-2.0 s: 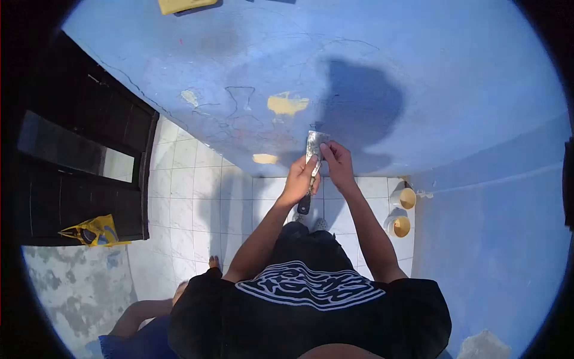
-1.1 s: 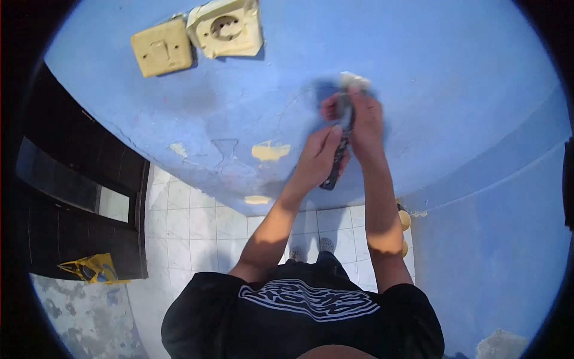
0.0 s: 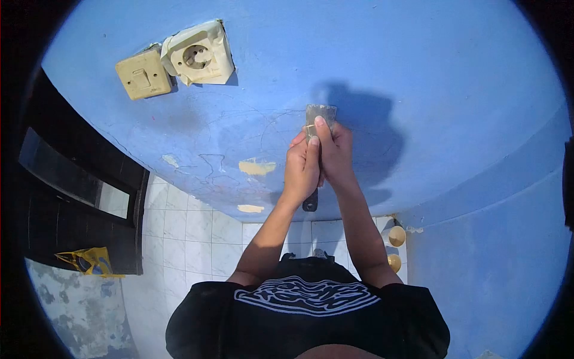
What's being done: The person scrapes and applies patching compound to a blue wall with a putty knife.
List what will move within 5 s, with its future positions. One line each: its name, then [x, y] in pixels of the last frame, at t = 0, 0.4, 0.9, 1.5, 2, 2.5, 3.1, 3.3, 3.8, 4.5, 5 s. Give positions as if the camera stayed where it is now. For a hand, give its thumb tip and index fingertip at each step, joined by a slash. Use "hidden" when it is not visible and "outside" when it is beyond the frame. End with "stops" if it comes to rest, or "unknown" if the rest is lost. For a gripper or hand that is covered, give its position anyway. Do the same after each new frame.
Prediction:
metal putty knife with black handle: [316, 156] [314, 158] [314, 162] [313, 163] [309, 163] [308, 165] [309, 167] [311, 164] [308, 161] stops
left hand: [312, 136]/[324, 159] [311, 137]/[323, 159] [312, 144]/[323, 172] [312, 143]/[321, 170] [311, 143]/[323, 155] [311, 146]/[320, 156] [311, 146]/[322, 156] [312, 144]/[323, 158] [312, 135]/[320, 147] [307, 144]/[315, 170] [309, 141]/[316, 170]
right hand: [319, 118]/[305, 132] [317, 119]/[302, 136] [319, 118]/[306, 135] [320, 120]/[305, 133] [317, 120]/[303, 133] [314, 124]/[303, 136] [318, 126]/[306, 140] [317, 129]/[305, 144] [315, 120]/[304, 134] [314, 127]/[302, 139] [316, 119]/[300, 133]

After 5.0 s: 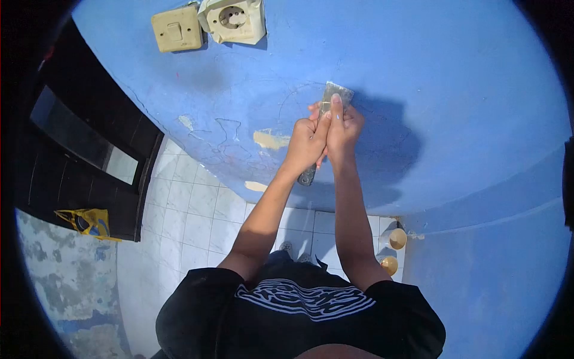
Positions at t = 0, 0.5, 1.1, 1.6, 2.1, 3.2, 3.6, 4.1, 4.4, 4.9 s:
metal putty knife with black handle: [323, 134] [333, 116] [325, 137] [321, 138] stops
left hand: [328, 114]/[330, 144] [339, 91]/[342, 121] [327, 119]/[329, 147] [324, 118]/[327, 144] [324, 119]/[326, 145] [328, 116]/[333, 124] [325, 115]/[327, 139] [326, 117]/[332, 136] [326, 116]/[325, 144] [326, 115]/[325, 145]
right hand: [336, 94]/[319, 106] [349, 70]/[328, 88] [333, 100]/[318, 116] [332, 100]/[316, 115] [332, 100]/[315, 117] [334, 96]/[321, 112] stops

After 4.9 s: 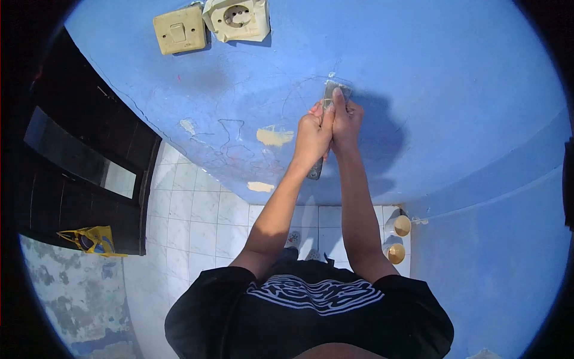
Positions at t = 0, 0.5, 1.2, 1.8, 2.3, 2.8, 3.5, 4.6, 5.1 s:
metal putty knife with black handle: [326, 130] [327, 129] [331, 121] [326, 132] [327, 128] [327, 130] [330, 123] [331, 123] [333, 119]
left hand: [331, 106]/[332, 134] [327, 121]/[332, 144] [328, 115]/[336, 113] [325, 123]/[331, 132] [324, 117]/[335, 131] [328, 119]/[334, 116] [330, 114]/[336, 111] [330, 108]/[340, 132] [332, 108]/[343, 128]
right hand: [338, 88]/[322, 104] [330, 101]/[319, 114] [336, 94]/[326, 106] [329, 105]/[319, 118] [331, 100]/[321, 110] [331, 100]/[322, 112] [336, 94]/[324, 106] [336, 90]/[324, 103] [340, 85]/[327, 98]

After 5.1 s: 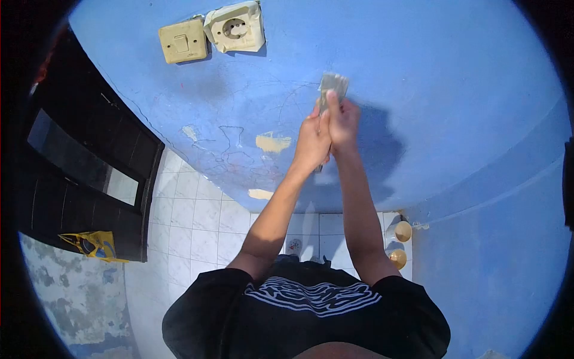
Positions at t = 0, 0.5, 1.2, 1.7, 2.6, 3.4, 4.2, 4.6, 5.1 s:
metal putty knife with black handle: [326, 123] [324, 135] [324, 125] [325, 126] [324, 126] [323, 131] stops
left hand: [325, 113]/[336, 132] [323, 119]/[333, 137] [324, 112]/[331, 121] [323, 109]/[333, 122] [325, 107]/[335, 120] [323, 113]/[333, 120] [322, 111]/[331, 124] [322, 120]/[330, 128] [319, 111]/[330, 117]
right hand: [332, 91]/[321, 103] [327, 103]/[317, 117] [329, 96]/[315, 109] [329, 94]/[317, 106] [328, 93]/[316, 107] [328, 96]/[315, 109] [326, 95]/[314, 107] [324, 99]/[313, 111] [324, 95]/[316, 110]

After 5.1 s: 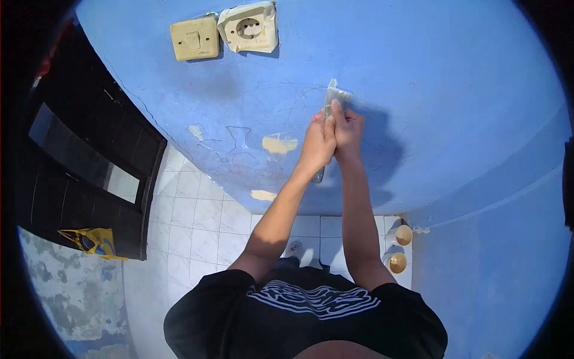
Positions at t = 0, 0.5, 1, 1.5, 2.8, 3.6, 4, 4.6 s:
left hand: [329, 115]/[339, 121] [333, 111]/[339, 122] [329, 112]/[335, 124] [334, 109]/[339, 123] [324, 120]/[332, 137] [324, 119]/[330, 124] [323, 119]/[329, 123] [321, 123]/[328, 131]
right hand: [335, 99]/[325, 113] [336, 95]/[325, 107] [334, 96]/[323, 111] [337, 96]/[325, 109] [328, 103]/[318, 117] [330, 104]/[318, 117] [326, 103]/[316, 118] [325, 110]/[314, 123]

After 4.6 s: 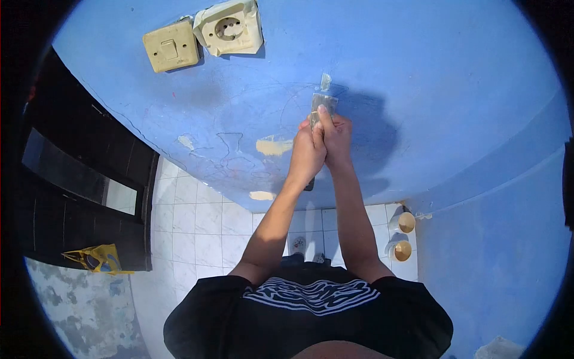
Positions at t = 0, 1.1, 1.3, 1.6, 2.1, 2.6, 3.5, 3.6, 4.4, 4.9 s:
metal putty knife with black handle: [317, 142] [322, 144] [319, 145] [319, 136] [317, 143] [324, 124] [321, 138] stops
left hand: [316, 123]/[324, 130] [323, 125]/[331, 129] [319, 126]/[325, 133] [320, 113]/[325, 115] [316, 126]/[325, 145] [324, 103]/[334, 120] [321, 117]/[331, 132] [320, 116]/[330, 132] [320, 114]/[328, 129] [320, 123]/[327, 133]
right hand: [320, 108]/[309, 123] [327, 106]/[318, 120] [322, 112]/[315, 128] [322, 101]/[318, 122] [320, 107]/[310, 123] [326, 83]/[317, 102] [324, 102]/[314, 116] [322, 105]/[313, 119] [325, 98]/[316, 116] [321, 104]/[313, 121]

